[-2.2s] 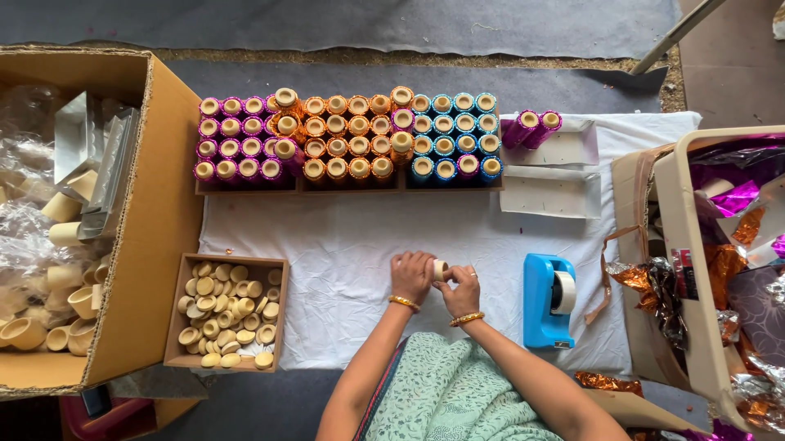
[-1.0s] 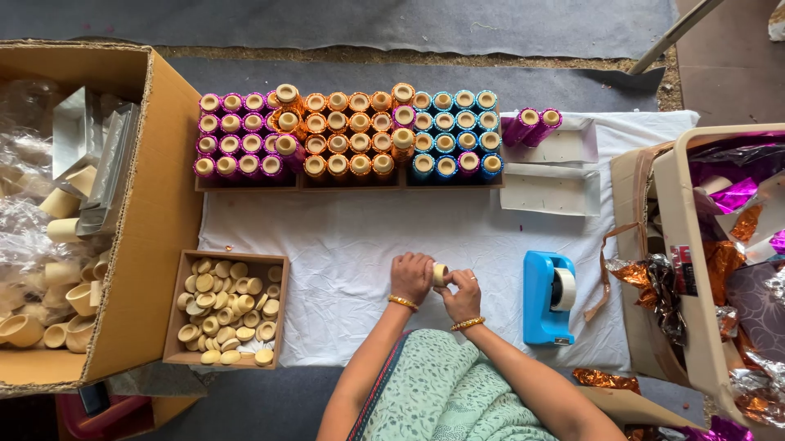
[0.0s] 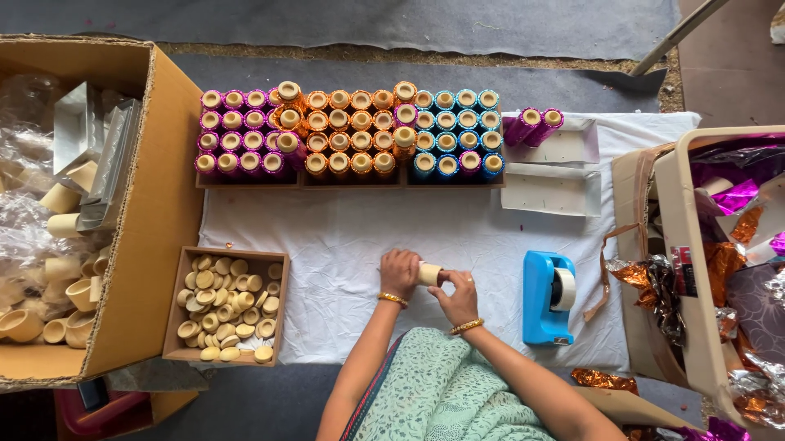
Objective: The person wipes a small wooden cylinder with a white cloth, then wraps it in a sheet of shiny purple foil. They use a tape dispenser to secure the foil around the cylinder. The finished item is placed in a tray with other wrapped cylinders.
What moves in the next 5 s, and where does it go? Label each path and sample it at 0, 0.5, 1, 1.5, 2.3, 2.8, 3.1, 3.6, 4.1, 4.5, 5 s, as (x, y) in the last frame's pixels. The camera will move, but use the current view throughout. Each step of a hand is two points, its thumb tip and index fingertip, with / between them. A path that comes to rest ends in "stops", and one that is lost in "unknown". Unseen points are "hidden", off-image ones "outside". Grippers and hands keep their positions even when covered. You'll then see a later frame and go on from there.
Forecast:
white wiping cloth: hidden (387, 259) (395, 253) (418, 266) (431, 262) (434, 260) (435, 259) (402, 256) hidden hidden hidden
left hand: (418, 257)/(420, 263) (427, 251)/(428, 257) (435, 244)/(436, 253) (414, 265)/(415, 249) (427, 253)/(428, 259) (421, 258)/(421, 263) (432, 247)/(433, 254) (440, 252)/(439, 256) (435, 252)/(435, 249) (422, 255)/(422, 259) (427, 248)/(430, 255)
right hand: (428, 291)/(438, 281) (436, 279)/(437, 276) (436, 270)/(438, 268) (435, 278)/(441, 274) (429, 281)/(436, 275) (430, 285)/(437, 277) (434, 276)/(432, 268) (438, 276)/(435, 269) (435, 278)/(442, 275) (429, 286)/(439, 279) (435, 278)/(436, 270)

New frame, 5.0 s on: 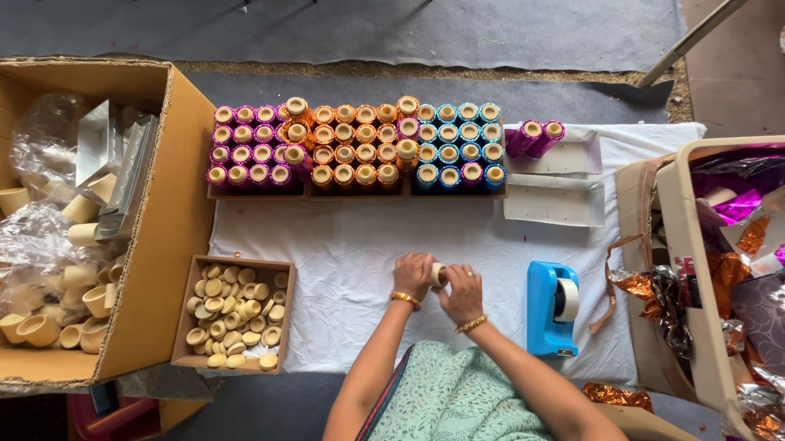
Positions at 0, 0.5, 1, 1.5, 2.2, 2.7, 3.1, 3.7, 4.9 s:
small wooden cylinder: (438, 274) (436, 277) (434, 279) (432, 282) (437, 280) (437, 279) (436, 278) (440, 281) (423, 264)
white wiping cloth: hidden (405, 263) (403, 264) (385, 279) (422, 275) (436, 275) (419, 277) (392, 281) (384, 257)
left hand: (430, 257)/(433, 265) (444, 257)/(446, 265) (441, 255)/(442, 264) (423, 265)/(426, 270) (418, 280)/(419, 259) (429, 264)/(430, 269) (429, 268)/(429, 266) (433, 268)/(432, 270) (365, 251)/(369, 238)
right hand: (438, 288)/(439, 279) (443, 279)/(441, 270) (441, 281)/(442, 275) (430, 295)/(436, 293) (436, 293)/(445, 287) (436, 288)/(435, 283) (435, 289)/(443, 281) (435, 291)/(446, 286) (427, 275)/(427, 243)

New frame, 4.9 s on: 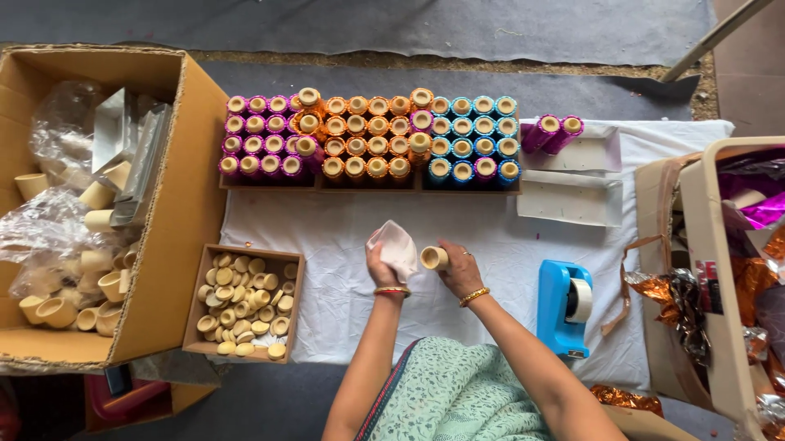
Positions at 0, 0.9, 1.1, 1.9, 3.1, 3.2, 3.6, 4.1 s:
small wooden cylinder: (434, 257) (438, 264) (432, 265) (436, 264) (432, 273) (432, 267) stops
white wiping cloth: (395, 249) (418, 254) (415, 254) (401, 253) (433, 294) (428, 285) (436, 289) hidden
left hand: (377, 241)/(381, 229) (419, 284)/(430, 282) (419, 274)/(421, 266) (419, 282)/(426, 277) (423, 292)/(419, 283) (417, 284)/(404, 275) (435, 278)/(422, 270) (426, 281)/(429, 275)
right hand: (438, 268)/(439, 236) (438, 270)/(431, 259) stops

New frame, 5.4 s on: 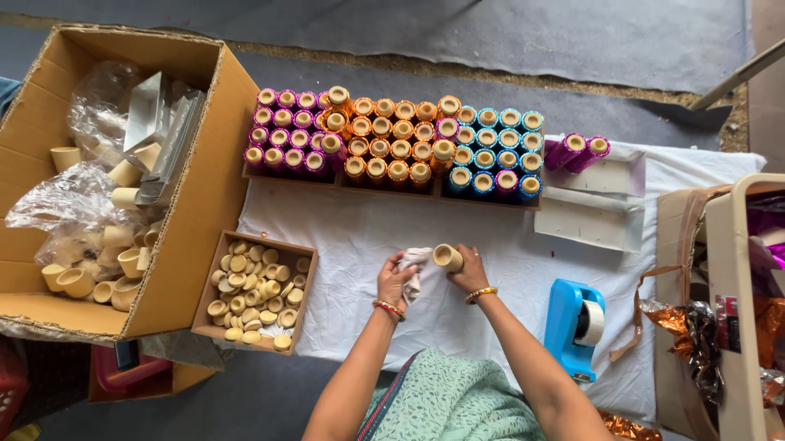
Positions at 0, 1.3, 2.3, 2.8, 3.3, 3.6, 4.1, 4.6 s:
white wiping cloth: (413, 268) (456, 246) (444, 245) hidden hidden hidden (441, 255) hidden
left hand: (415, 268)/(405, 253) (452, 245)/(450, 231) (436, 240)/(438, 229) (454, 244)/(452, 230) (461, 270)/(456, 241) (456, 237)/(451, 224) (440, 227)/(438, 229) (475, 243)/(477, 218)
right hand: (449, 269)/(447, 253) (440, 253)/(440, 242) (427, 266)/(433, 248) (433, 257)/(436, 241) (435, 254)/(434, 247) (430, 252)/(431, 242) (431, 258)/(435, 246) (435, 253)/(442, 232)

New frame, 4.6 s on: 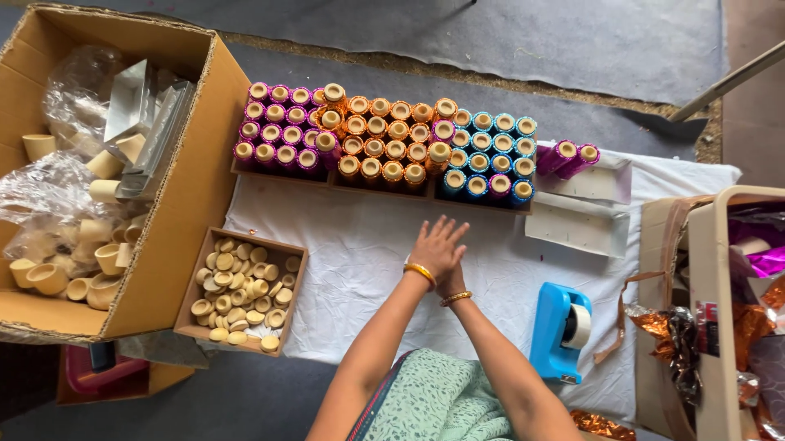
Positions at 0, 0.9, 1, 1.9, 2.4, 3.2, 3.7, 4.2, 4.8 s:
white wiping cloth: hidden hidden hidden hidden (412, 276) hidden hidden hidden (430, 263)
left hand: (466, 249)/(468, 225) (463, 248)/(465, 230) (455, 237)/(451, 222) (474, 258)/(465, 249) (420, 264)/(394, 246) (448, 252)/(453, 234) (455, 266)/(462, 249) (437, 258)/(435, 243) (422, 229)/(423, 232)
right hand: (425, 258)/(432, 238) (426, 264)/(434, 239) (421, 268)/(429, 245) (439, 255)/(440, 251) (420, 265)/(423, 250) (424, 264)/(429, 248) (425, 265)/(424, 253) (423, 268)/(423, 260) (422, 275)/(427, 255)

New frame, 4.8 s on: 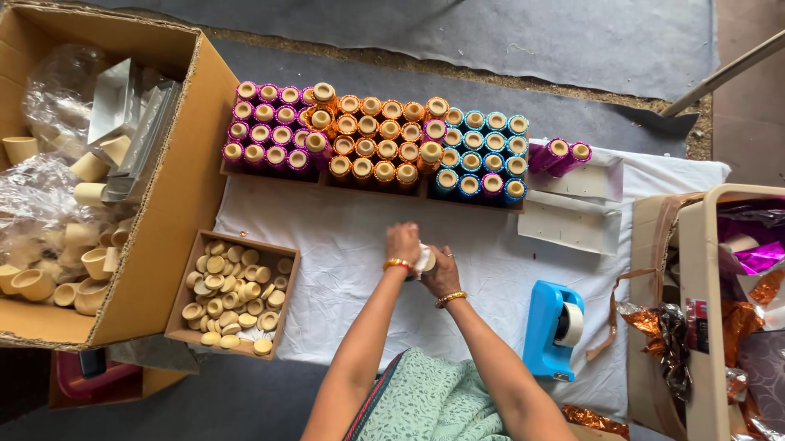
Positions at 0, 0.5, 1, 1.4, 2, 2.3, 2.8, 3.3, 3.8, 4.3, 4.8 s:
small wooden cylinder: (428, 261) (440, 273) (451, 286) (436, 293) (425, 286) (442, 260) (434, 252) stops
white wiping cloth: (422, 258) (419, 248) (425, 255) (420, 259) (401, 261) (389, 258) (380, 265) stops
left hand: (414, 224)/(414, 227) (443, 261)/(446, 243) (439, 269)/(444, 261) (424, 257)/(416, 247) (386, 244)/(391, 240) (381, 258)/(373, 244) (407, 393)/(432, 382) (357, 370)/(360, 367) (335, 397)/(345, 393) (371, 353)/(364, 350) (397, 337)/(390, 330)
right hand: (414, 270)/(419, 251) (431, 258)/(436, 253) (445, 291)/(455, 272) (430, 301)/(434, 277) (423, 309)/(422, 273) (428, 269)/(438, 249) (444, 274)/(450, 251) (448, 272)/(455, 249) (449, 291)/(449, 263) (505, 317)/(505, 300) (757, 270)/(781, 254)

